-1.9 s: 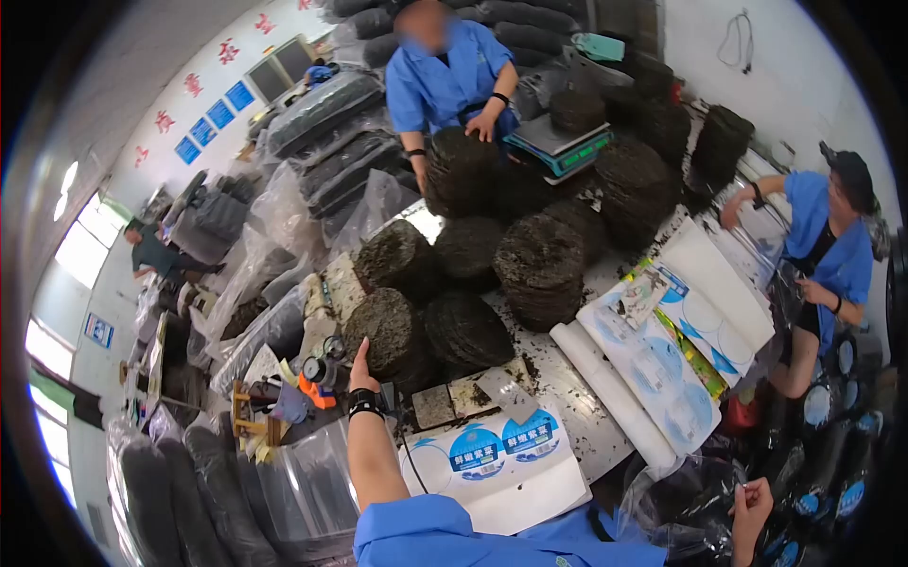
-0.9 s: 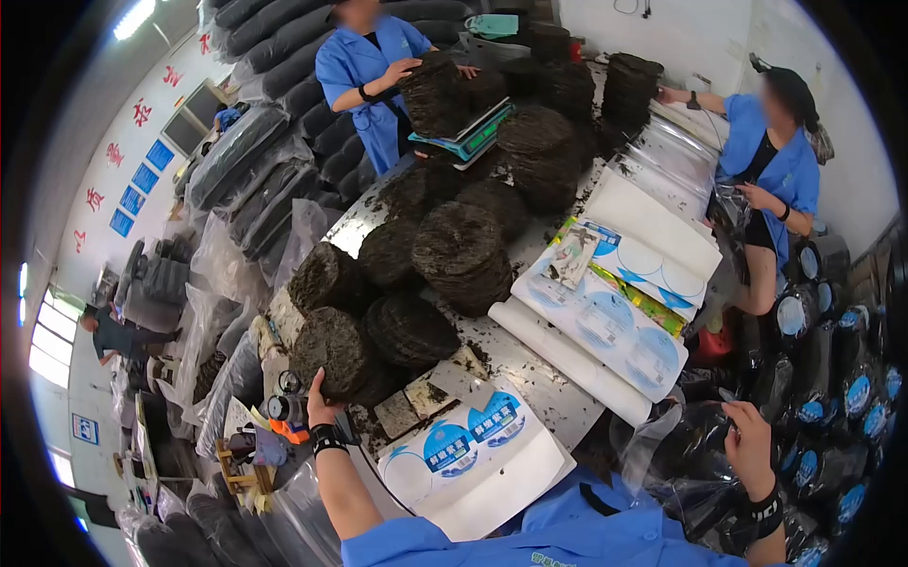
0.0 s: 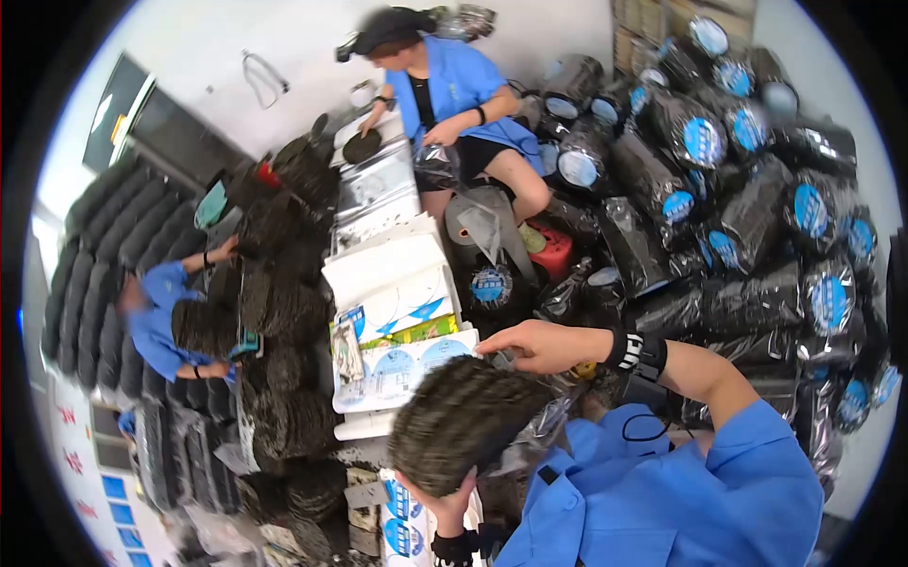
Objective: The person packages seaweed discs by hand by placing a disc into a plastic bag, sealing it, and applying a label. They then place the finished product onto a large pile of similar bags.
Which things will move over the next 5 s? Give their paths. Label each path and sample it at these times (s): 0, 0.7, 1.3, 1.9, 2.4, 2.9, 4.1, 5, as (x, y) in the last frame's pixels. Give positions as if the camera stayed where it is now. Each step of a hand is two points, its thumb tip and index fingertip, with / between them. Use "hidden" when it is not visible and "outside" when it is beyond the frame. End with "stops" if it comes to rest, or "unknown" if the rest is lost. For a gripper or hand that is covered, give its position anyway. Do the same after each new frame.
clear plastic bag: (536, 422) (603, 358) (590, 337) (465, 425) hidden hidden (451, 446) (492, 420)
stack of dark seaweed discs: (465, 418) (566, 368) (553, 379) hidden hidden hidden hidden hidden
stack of dark seaweed discs: (267, 499) (267, 499) (267, 499) (267, 499) (267, 499) (267, 499) (248, 545) (313, 439)
short stack of dark seaweed discs: (318, 489) (318, 489) (318, 489) (318, 489) (299, 474) hidden (322, 486) (322, 486)
left hand: (467, 471)/(399, 465) (540, 394)/(533, 359) (548, 417)/(535, 410) (336, 494)/(331, 491) (300, 475)/(281, 500) unknown
right hand: (519, 362)/(483, 348) (545, 427)/(508, 396) (550, 412)/(510, 392) (467, 389)/(440, 370) (444, 397)/(426, 376) unknown

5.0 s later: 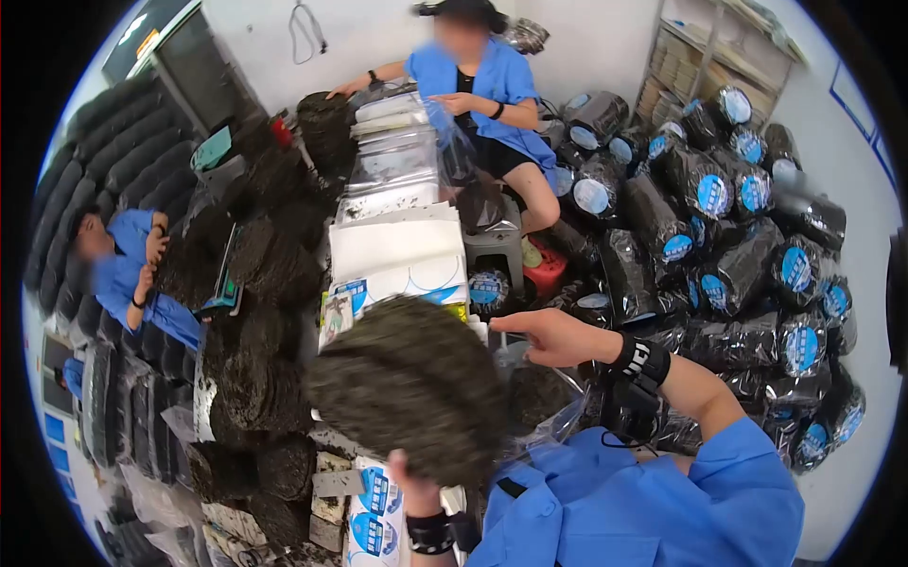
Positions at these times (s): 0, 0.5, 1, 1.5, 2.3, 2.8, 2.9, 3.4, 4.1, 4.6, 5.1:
clear plastic bag: (539, 400) (606, 381) (587, 462) (606, 368) (637, 382) (638, 379) (637, 383) (615, 378) (523, 400) (513, 420) (498, 427)
stack of dark seaweed discs: (411, 387) (537, 381) (538, 388) (540, 393) hidden hidden hidden (544, 411) hidden hidden hidden
left hand: (392, 453)/(399, 425) (535, 423)/(506, 372) (579, 384)/(582, 361) (597, 369)/(595, 351) (573, 393)/(571, 372) (552, 376)/(549, 354) (553, 378)/(550, 355) (559, 421)/(548, 398) (324, 470)/(324, 461) (281, 525)/(290, 526) (264, 529)/(273, 534)
right hand: (533, 346)/(498, 322) (579, 345)/(546, 327) (555, 344)/(541, 326) (590, 331)/(589, 326) (605, 328)/(603, 324) (604, 331)/(608, 327) (609, 341)/(613, 336) (609, 332)/(608, 330) (544, 341)/(540, 325) (544, 356)/(528, 335) (523, 348)/(520, 348)

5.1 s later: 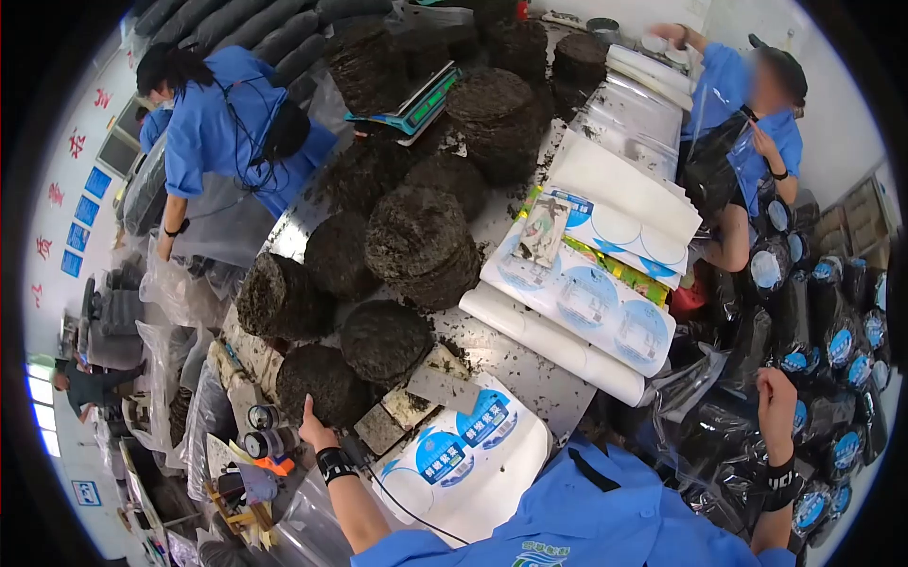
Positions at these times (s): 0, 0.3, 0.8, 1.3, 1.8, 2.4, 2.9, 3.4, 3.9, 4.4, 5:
clear plastic bag: (702, 432) (726, 414) (766, 439) (773, 451) (780, 431) (735, 422) (707, 429) (703, 434) (713, 420) (745, 430) (763, 460)
stack of dark seaweed discs: (321, 384) (319, 407) (824, 425) (777, 422) (742, 419) hidden hidden hidden hidden hidden hidden
short stack of dark seaweed discs: (386, 340) (386, 340) (386, 340) (386, 340) (386, 340) (386, 340) (379, 346) (331, 382) (316, 388) (678, 339) (731, 408)
thin stack of dark seaweed discs: hidden hidden hidden (333, 389) (333, 389) (333, 389) (333, 389) (328, 398) (309, 400) (646, 373) hidden
left hand: (310, 397)/(313, 403) (319, 421)/(304, 440) (745, 450)/(751, 410) (706, 418)/(712, 402) (683, 432)/(681, 422) (434, 376)/(435, 378) (370, 363)/(362, 374) (335, 399)/(333, 412) (333, 415)/(325, 404) (643, 409)/(631, 365) (716, 444)/(729, 409)
right hand: (766, 383)/(766, 382) (769, 394)/(769, 372) (788, 393)/(788, 372) (784, 407)/(783, 390) (791, 410)/(791, 392) (777, 396)/(778, 366) (766, 415)/(770, 379) (759, 409)/(761, 375) (768, 411)/(775, 377) (780, 396)/(781, 372) (791, 412)/(789, 403)

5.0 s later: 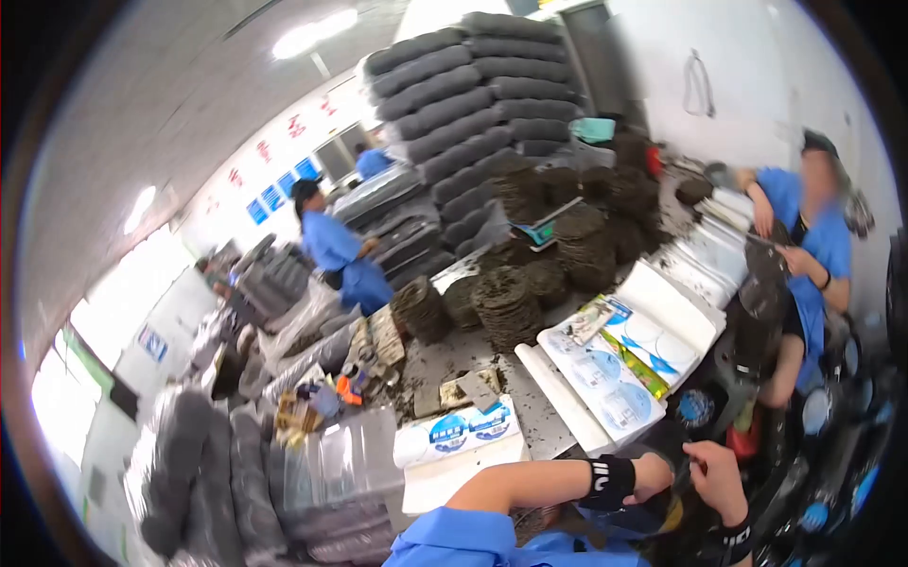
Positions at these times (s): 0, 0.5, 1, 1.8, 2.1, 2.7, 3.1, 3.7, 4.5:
clear plastic bag: (645, 503) (656, 501) (658, 488) (665, 483) (650, 484) (643, 485) stops
short stack of dark seaweed discs: (655, 468) (665, 477) (653, 482) (649, 487) (649, 487) (649, 487) hidden hidden hidden
left hand: (626, 494)/(659, 475) (636, 480)/(651, 456) (641, 495)/(633, 487) (568, 470)/(568, 465) (598, 498)/(596, 488) (584, 483)/(584, 487) (579, 476)/(580, 473) (575, 473)/(576, 475) (591, 465)/(585, 475)
right hand: (695, 465)/(689, 448) (699, 475)/(693, 456) (710, 462)/(706, 444) (729, 478)/(733, 474) (721, 474)/(721, 464) (699, 483)/(699, 484) (697, 488)/(700, 489) (697, 491)/(695, 491) (691, 486)/(689, 496)

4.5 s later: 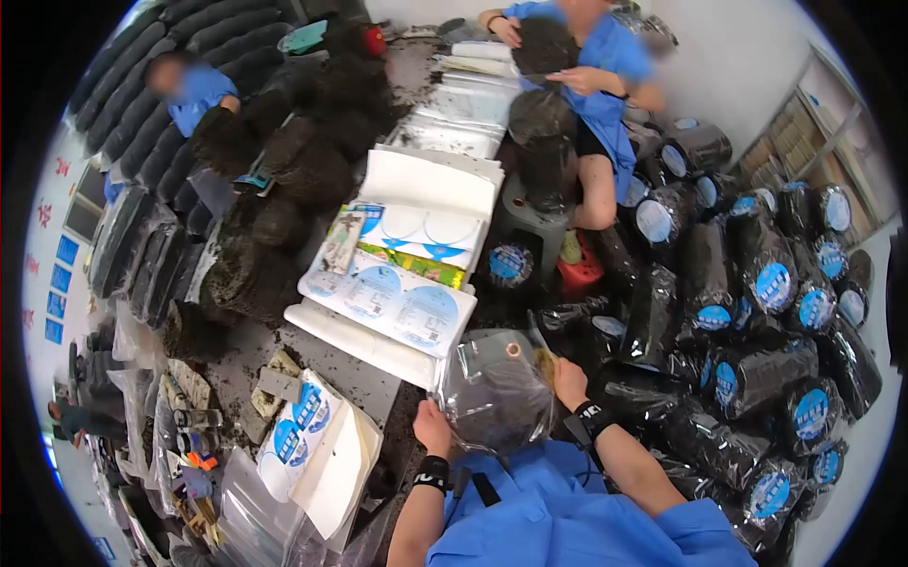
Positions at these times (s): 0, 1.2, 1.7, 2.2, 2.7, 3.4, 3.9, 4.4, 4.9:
clear plastic bag: (494, 393) (500, 407) (496, 413) (488, 404) (500, 396) (506, 392) (498, 389) (484, 392) (491, 388)
white label backing sheet: (360, 344) (360, 344) (360, 344) (360, 344) (360, 344) (360, 344) (360, 344) (360, 344) (336, 336)
left hand: (431, 400)/(434, 411) (427, 415)/(421, 415) (440, 443)/(461, 426) (422, 443)/(408, 418) (463, 416)/(442, 394) (539, 435)/(521, 392) (522, 433)/(496, 388) (514, 448)/(495, 403) (499, 453)/(493, 413)
right hand: (556, 361)/(560, 370) (567, 387)/(565, 361) (561, 416)/(536, 405) (483, 423)/(470, 390) (480, 419)/(469, 381) (550, 420)/(564, 383) (514, 406)/(504, 383) (510, 412)/(504, 401) (370, 367)/(378, 349)

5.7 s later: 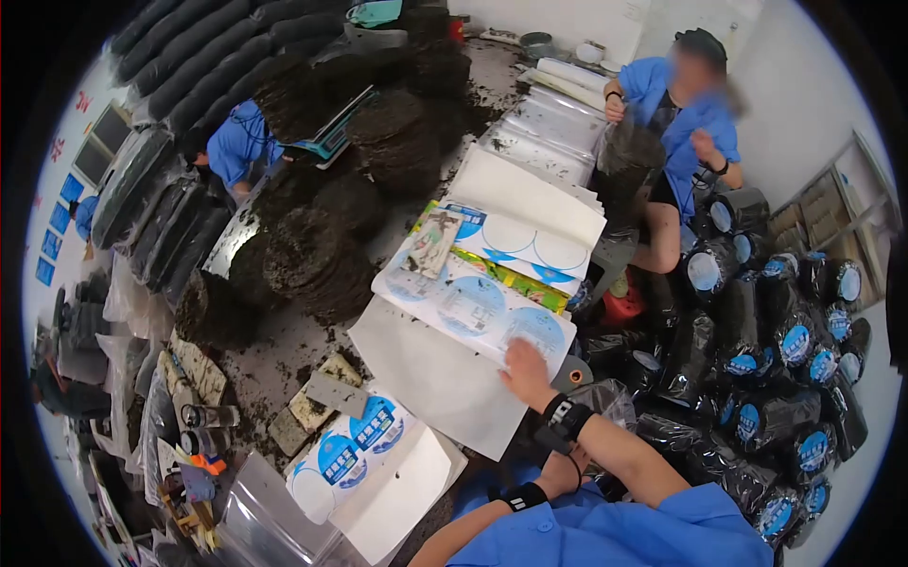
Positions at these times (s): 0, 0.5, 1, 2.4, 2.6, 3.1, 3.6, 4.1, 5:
clear plastic bag: (596, 418) (590, 424) (598, 428) (600, 415) (596, 424) (639, 419) (704, 401) (656, 423) (625, 413)
round blue and white label: (535, 337) (531, 341) (547, 310) (609, 428) (595, 428) hidden hidden hidden hidden
left hand: (591, 477)/(595, 442) (587, 477)/(595, 440) (593, 479)/(604, 436) (558, 427)/(548, 427) (562, 431)/(564, 429) (548, 447)/(559, 440) (634, 453)/(615, 423) (611, 418)/(603, 403) (609, 425)/(601, 403)
right hand: (501, 375)/(507, 363) (516, 364)/(518, 354) (569, 298)/(571, 307) (617, 435)/(618, 409) (636, 413)/(630, 409) (752, 379)/(741, 369) (675, 408)/(663, 409) (696, 422)/(706, 410) (640, 424)/(643, 401)

